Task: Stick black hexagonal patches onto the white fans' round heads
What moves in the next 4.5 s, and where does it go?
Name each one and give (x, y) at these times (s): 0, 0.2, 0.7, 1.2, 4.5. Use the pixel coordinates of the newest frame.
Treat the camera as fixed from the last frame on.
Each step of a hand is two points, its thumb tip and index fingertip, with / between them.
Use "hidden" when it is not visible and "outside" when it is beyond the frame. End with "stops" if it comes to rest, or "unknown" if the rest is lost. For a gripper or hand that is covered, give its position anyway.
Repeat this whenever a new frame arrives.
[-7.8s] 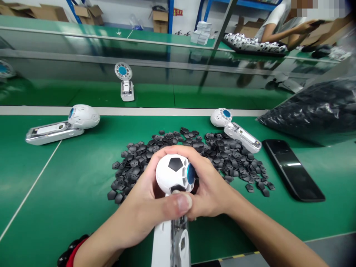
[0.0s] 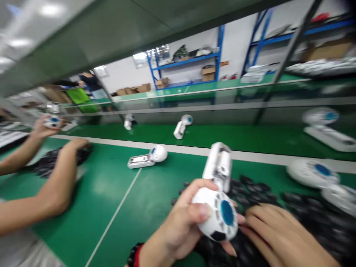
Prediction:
white handheld fan with round head: (216, 194) (218, 189) (228, 201) (246, 224) (216, 204)
black hexagonal patch: hidden hidden (262, 220) (258, 253) hidden
left hand: (214, 213)/(219, 192) (221, 194)/(217, 186) (236, 204)/(235, 204) (248, 216)/(261, 225) (263, 253)/(237, 211)
right hand: (252, 225)/(249, 234) (262, 217)/(259, 226) (268, 213)/(264, 196) (267, 264)/(256, 264) (258, 216)/(251, 210)

